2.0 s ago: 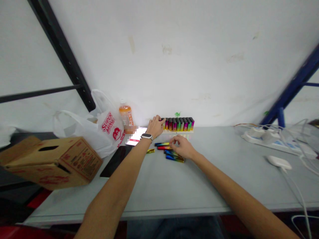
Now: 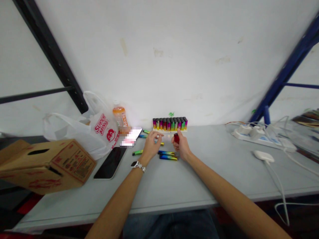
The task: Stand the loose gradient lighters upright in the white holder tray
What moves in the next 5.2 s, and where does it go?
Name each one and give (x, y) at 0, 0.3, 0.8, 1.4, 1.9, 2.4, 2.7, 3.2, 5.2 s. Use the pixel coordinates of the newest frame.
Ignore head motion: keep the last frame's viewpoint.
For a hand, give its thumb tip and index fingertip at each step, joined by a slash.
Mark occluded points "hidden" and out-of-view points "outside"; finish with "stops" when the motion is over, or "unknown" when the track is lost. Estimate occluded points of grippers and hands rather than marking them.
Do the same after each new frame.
red-yellow gradient lighter: (176, 139) (177, 139) (176, 139) (160, 124) stops
blue-yellow gradient lighter: (166, 153) (166, 153) (166, 153) (166, 153) (166, 153) (166, 153) (167, 152) (172, 140) (180, 136)
left hand: (161, 136)/(164, 137) (161, 136)/(164, 137) (164, 135)/(166, 137) (160, 123)/(161, 122) (163, 124)/(165, 123) (156, 126)/(162, 122) (157, 128)/(163, 123) (161, 136)/(164, 135) (163, 137)/(166, 137)
right hand: (176, 130)/(173, 142) (178, 131)/(176, 142) (178, 130)/(173, 141) (173, 135)/(173, 132) (170, 138)/(170, 139) (167, 149)/(167, 147) (167, 154)/(170, 152) (170, 135)/(177, 140) (174, 132)/(176, 142)

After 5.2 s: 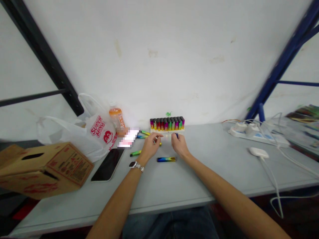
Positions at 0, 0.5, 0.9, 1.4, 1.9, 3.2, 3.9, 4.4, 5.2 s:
blue-yellow gradient lighter: (176, 136) (176, 137) (169, 144) (163, 125) stops
blue-yellow gradient lighter: (166, 159) (166, 159) (166, 159) (166, 159) (166, 159) (172, 136) (176, 139) (175, 138) (158, 125)
left hand: (160, 138)/(163, 137) (160, 138)/(164, 137) (170, 139)/(170, 137) (164, 123)/(165, 122) (162, 123)/(164, 122) (154, 135)/(157, 132) (158, 137)/(161, 137) (161, 136)/(163, 138) (158, 124)/(159, 123)
right hand: (171, 132)/(173, 142) (170, 134)/(172, 142) (170, 134)/(168, 139) (172, 132)/(173, 132) (170, 134)/(171, 133) (168, 134)/(169, 137) (177, 128)/(176, 142) (175, 129)/(172, 141) (168, 135)/(166, 134)

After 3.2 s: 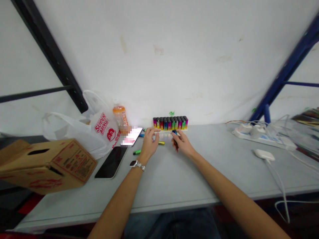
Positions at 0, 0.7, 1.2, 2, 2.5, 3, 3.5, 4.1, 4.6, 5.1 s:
blue-yellow gradient lighter: (176, 135) (180, 138) (178, 138) (162, 123) stops
blue-yellow gradient lighter: (160, 143) (160, 143) (160, 143) (160, 143) (160, 143) (160, 143) (157, 141) (167, 136) (177, 137) (176, 138)
left hand: (158, 133)/(161, 131) (162, 136)/(165, 136) (165, 135)/(166, 137) (162, 123)/(162, 122) (165, 124)/(167, 123) (161, 123)/(164, 122) (153, 125)/(159, 122) (154, 133)/(159, 133) (157, 135)/(162, 136) (158, 136)/(163, 137)
right hand: (172, 133)/(173, 136) (181, 128)/(179, 141) (179, 129)/(176, 140) (171, 135)/(170, 133) (172, 134)/(168, 136) (171, 135)/(167, 137) (159, 145)/(160, 141) (167, 138)/(166, 137) (171, 134)/(173, 142) (170, 135)/(172, 143)

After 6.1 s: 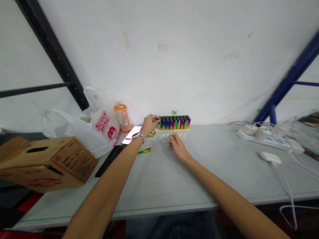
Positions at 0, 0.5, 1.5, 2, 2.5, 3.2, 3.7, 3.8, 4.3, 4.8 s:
blue-yellow gradient lighter: (151, 135) (151, 135) (151, 135) (151, 135) (146, 139) (173, 136) (173, 142) (173, 143) (172, 142) (169, 144)
green-yellow gradient lighter: (153, 133) (153, 133) (153, 133) (153, 133) (147, 136) (169, 137) stops
green-yellow gradient lighter: (145, 151) (145, 151) (145, 151) (145, 151) (141, 149) (160, 139) stops
left hand: (159, 120)/(160, 119) (160, 120)/(161, 119) (153, 135)/(156, 133) (146, 148)/(149, 142) (145, 151)/(147, 148) (157, 142)/(163, 140) (157, 142)/(162, 143) (157, 143)/(162, 144) (157, 143)/(163, 145) (168, 141)/(167, 138)
right hand: (169, 136)/(169, 138) (168, 136)/(168, 141) (165, 141)/(166, 139) (153, 138)/(150, 133) (151, 140)/(148, 138) (170, 138)/(172, 138) (169, 131)/(171, 144) (169, 133)/(172, 145) (168, 135)/(171, 146) (169, 134)/(167, 143)

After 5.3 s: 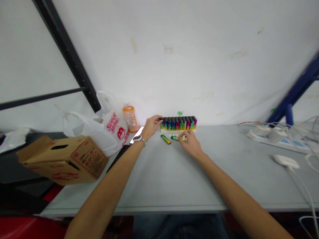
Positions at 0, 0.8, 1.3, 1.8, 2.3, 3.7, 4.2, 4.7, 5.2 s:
green-yellow gradient lighter: (177, 139) (177, 140) (172, 143) (172, 148) (182, 143) (173, 140) (166, 124) stops
left hand: (163, 121)/(164, 119) (159, 125)/(164, 120) (163, 134)/(165, 129) (168, 140)/(171, 138) (166, 141)/(167, 139) (172, 136)/(170, 135) (166, 124)/(167, 122) (165, 126)/(168, 122) (167, 136)/(164, 135)
right hand: (179, 137)/(180, 138) (178, 142)/(177, 139) (176, 145)/(177, 144) (170, 149)/(173, 146) (179, 133)/(179, 140) (170, 143)/(169, 137) (170, 146)/(170, 140) (169, 147)/(169, 141) (171, 145)/(170, 141)

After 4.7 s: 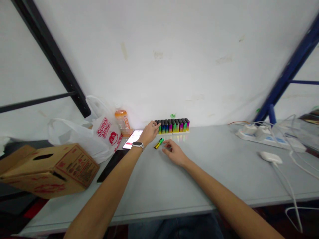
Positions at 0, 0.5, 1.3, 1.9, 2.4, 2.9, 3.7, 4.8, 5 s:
green-yellow gradient lighter: (159, 143) (159, 141) (180, 137) (177, 142) (178, 142) (171, 147) (156, 127) stops
left hand: (158, 129)/(162, 125) (161, 139)/(158, 138) (172, 150)/(170, 151) (165, 145)/(164, 150) (165, 146)/(164, 150) (172, 143)/(171, 142) (157, 126)/(157, 125) stops
right hand: (163, 150)/(163, 144) (165, 148)/(164, 144) (175, 134)/(174, 138) (172, 139)/(174, 144) (174, 140)/(177, 147) unknown

